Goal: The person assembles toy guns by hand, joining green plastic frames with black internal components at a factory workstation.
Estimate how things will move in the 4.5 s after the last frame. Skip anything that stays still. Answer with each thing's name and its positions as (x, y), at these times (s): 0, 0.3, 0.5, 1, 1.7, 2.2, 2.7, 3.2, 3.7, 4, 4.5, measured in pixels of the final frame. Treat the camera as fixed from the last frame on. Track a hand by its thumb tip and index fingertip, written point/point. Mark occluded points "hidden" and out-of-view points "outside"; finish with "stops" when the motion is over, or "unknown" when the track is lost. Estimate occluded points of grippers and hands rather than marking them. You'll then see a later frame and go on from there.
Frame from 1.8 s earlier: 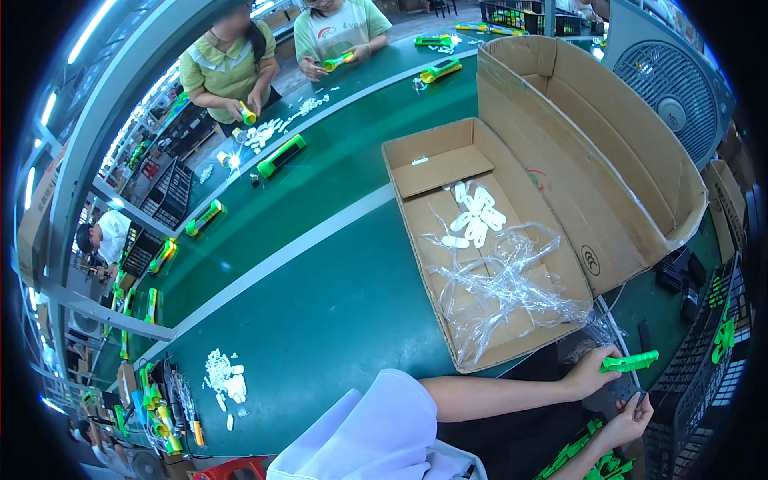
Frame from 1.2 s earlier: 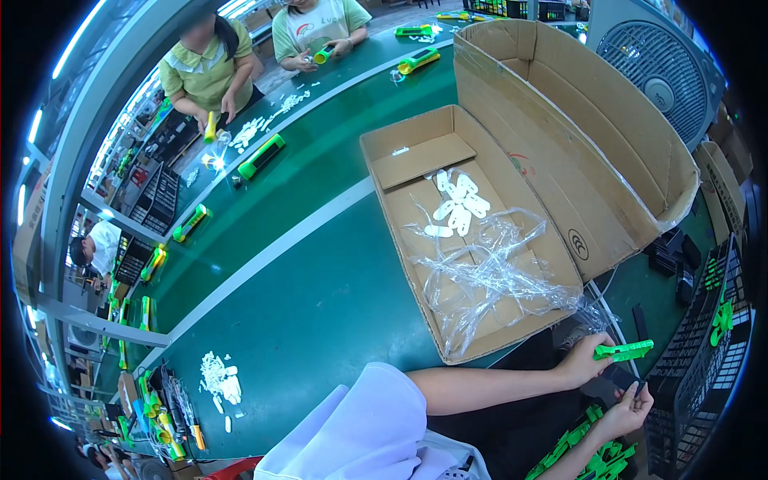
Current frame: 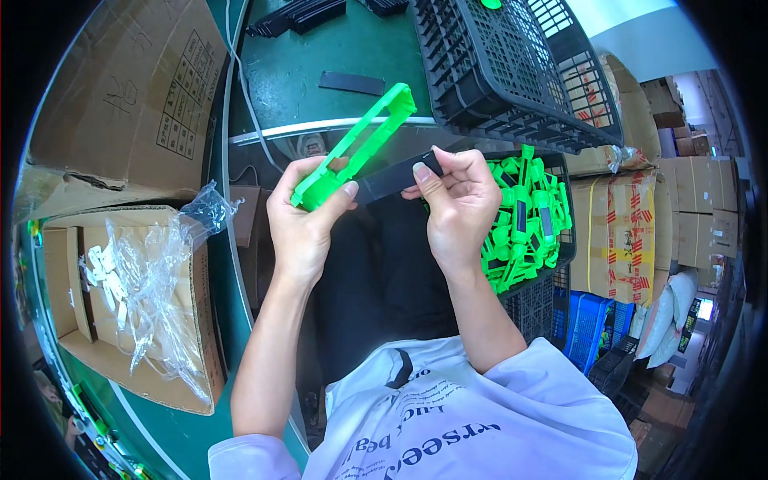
green plastic frame: (355, 146) (351, 147) (350, 148) (334, 148) (366, 166) (371, 164) (370, 178) (383, 199) (390, 203) (482, 232) hidden
black rectangular panel: (396, 178) (397, 177) (395, 177) (384, 181) (381, 169) (380, 166) (376, 177) (389, 197) (400, 200) (491, 229) hidden
left hand: (350, 185)/(338, 162) (350, 188)/(336, 164) (348, 192)/(328, 162) (334, 184)/(317, 167) (331, 175)/(344, 170) (336, 177)/(350, 175) (329, 183)/(334, 185) (365, 202)/(359, 200) (371, 203)/(364, 204) (411, 254)/(390, 196) (379, 236)/(364, 204)
right hand: (418, 164)/(428, 156) (423, 160)/(433, 154) (417, 162)/(428, 156) (396, 170)/(405, 166) (406, 164)/(420, 152) (400, 165)/(415, 152) (408, 165)/(433, 142) (419, 193)/(447, 194) (417, 214)/(434, 167) (506, 258)/(507, 207) (492, 9)/(499, 8)

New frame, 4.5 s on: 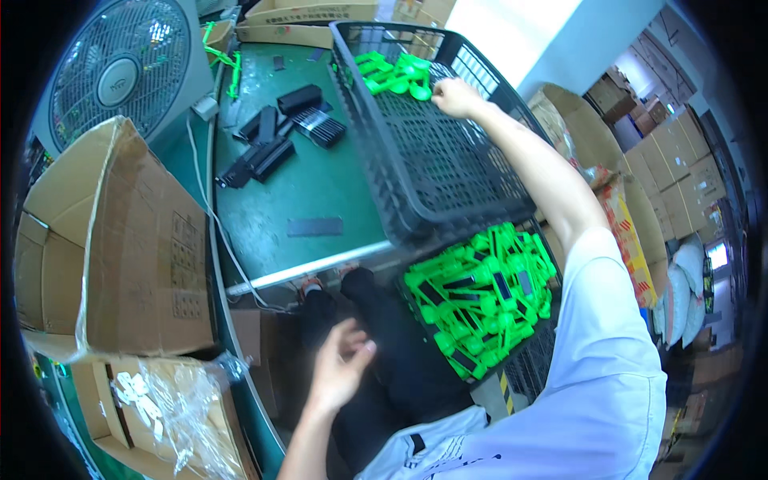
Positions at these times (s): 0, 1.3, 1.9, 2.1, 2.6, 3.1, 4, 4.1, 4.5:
green plastic frame: (412, 74) (312, 263) (322, 264) (334, 264) (348, 278) (350, 289) (355, 300) (355, 301) (362, 306)
black rectangular panel: (314, 227) (314, 227) (320, 248) (329, 290) (334, 312) (349, 304) (354, 313) (354, 313) (363, 317)
left hand: (371, 349)/(354, 323) (292, 302)/(287, 285) (302, 306)/(304, 294) (315, 309)/(314, 293) (328, 318)/(330, 301) (329, 321)/(329, 321) (334, 324)/(334, 321) stops
right hand: (431, 100)/(437, 94) (325, 231)/(331, 201) (328, 241)/(330, 216) (332, 278)/(339, 251) (347, 299)/(353, 285) (369, 281)/(370, 264) (382, 301)/(377, 287) (384, 300)/(380, 291) (393, 293)/(401, 268)

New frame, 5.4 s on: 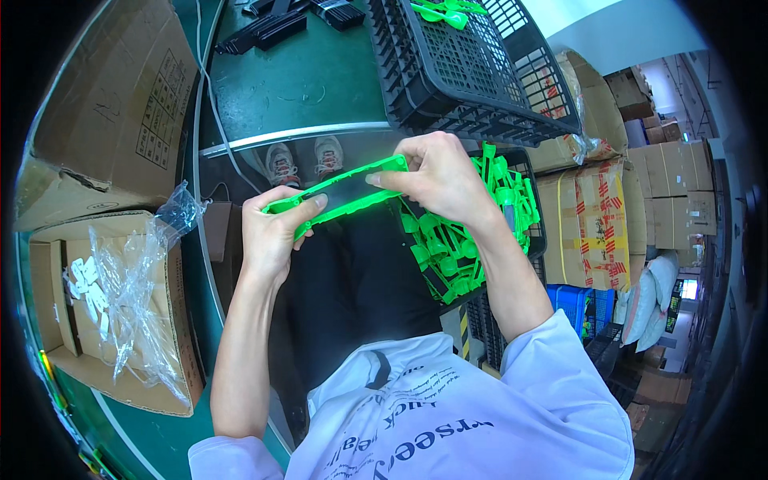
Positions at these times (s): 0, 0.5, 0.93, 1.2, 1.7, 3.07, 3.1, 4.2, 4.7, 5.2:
green plastic frame: (338, 196) (435, 184) (423, 204) (427, 196) (427, 196) hidden hidden hidden hidden hidden
black rectangular panel: (347, 192) (446, 184) (423, 201) (427, 194) (427, 194) hidden hidden hidden hidden hidden
green plastic frame: hidden hidden hidden hidden outside (272, 129) (278, 134) (320, 157) stops
stack of black panels: hidden hidden hidden hidden (312, 9) (278, 20) (276, 24) (288, 45) stops
left hand: (326, 201)/(315, 205) (324, 202)/(305, 170) (335, 209)/(321, 187) (334, 200)/(323, 185) (325, 221)/(329, 218) (256, 172)/(264, 170) (262, 172)/(270, 171) (296, 177)/(300, 185) stops
right hand: (378, 181)/(393, 173) (445, 210)/(464, 172) (429, 224)/(433, 213) (426, 268)/(434, 268) (472, 61)/(471, 59) (307, 68)/(298, 67) (307, 30)/(302, 30) (288, 9)/(307, 5) (285, 10)/(309, 7) outside

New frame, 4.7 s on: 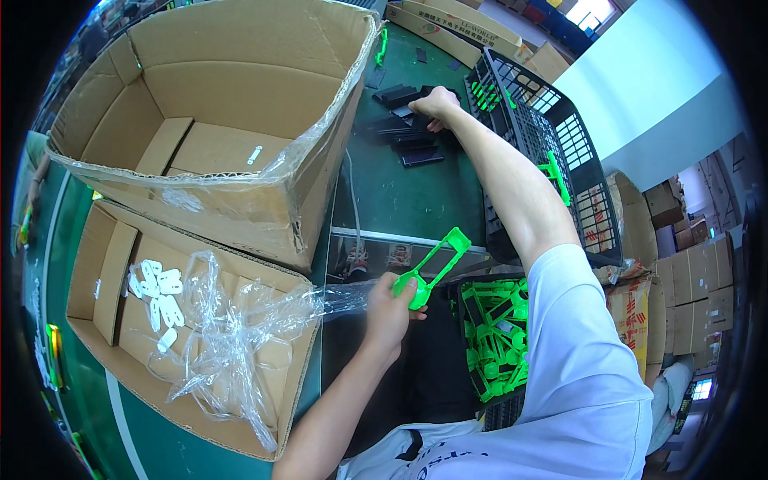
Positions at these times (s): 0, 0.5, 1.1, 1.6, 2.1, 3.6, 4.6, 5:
green plastic frame: (432, 268) (435, 265) (437, 266) (431, 285) (427, 285) (441, 273) (448, 294) (446, 302)
black rectangular panel: hidden hidden (486, 215) (473, 282) (450, 294) (461, 280) (462, 296) (460, 303)
left hand: (415, 278)/(416, 286) (416, 277)/(417, 285) (417, 279)/(421, 276) (423, 285)/(426, 283) (423, 285)/(426, 285) (426, 289)/(429, 277) (432, 301)/(435, 297) (442, 309)/(433, 310)
right hand: (413, 109)/(430, 113) (422, 99)/(430, 93) (484, 191)/(448, 181) (469, 266)/(468, 255) (450, 275)/(458, 259) (474, 275)/(486, 276) (490, 285)/(505, 280) (482, 298)/(503, 298)

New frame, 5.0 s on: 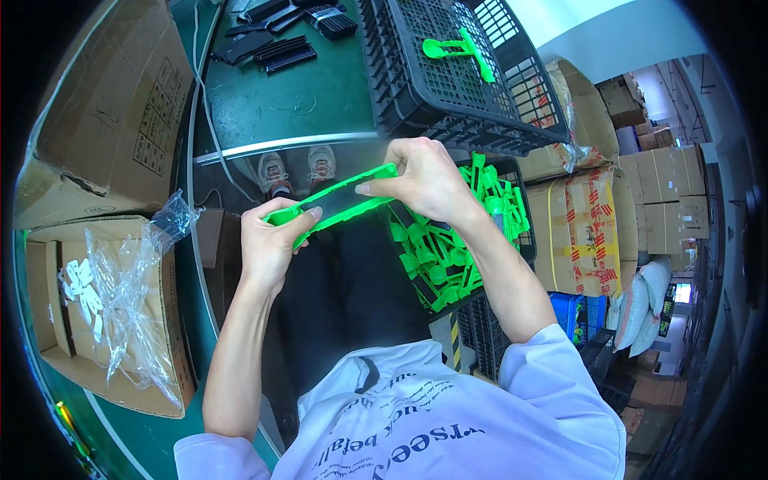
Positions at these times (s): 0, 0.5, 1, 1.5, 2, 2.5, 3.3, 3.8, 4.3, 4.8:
green plastic frame: (335, 204) (353, 219) hidden hidden hidden hidden hidden hidden hidden hidden
black rectangular panel: (341, 200) (363, 214) hidden hidden hidden hidden hidden hidden hidden hidden
green plastic frame: (476, 55) (476, 55) (476, 55) outside (309, 168) (305, 174) (306, 174) (308, 176) (307, 170) (318, 190)
black rectangular panel: hidden hidden hidden hidden hidden hidden hidden hidden (274, 1) (344, 145)
green plastic frame: (446, 48) (446, 48) (446, 48) (499, 41) hidden hidden (408, 66) stops
left hand: (320, 212)/(312, 216) (336, 228)/(325, 209) (342, 240)/(321, 199) (319, 202)/(318, 183) (282, 185)/(290, 179) (284, 187)/(292, 182) (287, 187)/(292, 180) (288, 188)/(293, 181) (284, 188)/(289, 179) (312, 190)/(316, 172)
right hand: (368, 189)/(399, 185) (386, 238)/(390, 192) (500, 60)/(498, 55) outside (269, 62)/(269, 56) (256, 58)/(264, 48) (261, 58)/(262, 49) (262, 50)/(261, 49) (278, 15)/(273, 12) (337, 157)/(353, 114)

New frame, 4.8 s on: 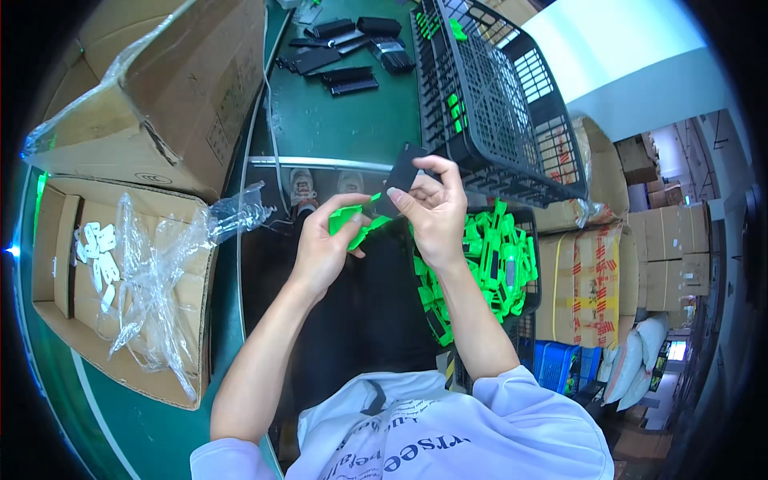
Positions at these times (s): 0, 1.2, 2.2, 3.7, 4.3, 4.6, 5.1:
green plastic frame: (367, 216) (362, 203) (374, 207) (375, 232) hidden hidden hidden
black rectangular panel: (400, 180) (382, 207) (385, 206) (382, 231) hidden hidden hidden
green plastic frame: (456, 113) (456, 113) (456, 113) (456, 113) (456, 113) (460, 127) (395, 123)
left hand: (362, 215)/(366, 199) (359, 220)/(357, 209) (351, 216)/(358, 205) (363, 236)/(355, 236) (388, 266)/(360, 220) (378, 250)/(359, 222) (360, 217)/(335, 168)
right hand: (393, 190)/(411, 154) (401, 179)/(404, 176) (397, 205)/(410, 202) (406, 233)/(417, 220) (523, 257)/(531, 225) (471, 126)/(477, 126) (406, 124)/(414, 125)

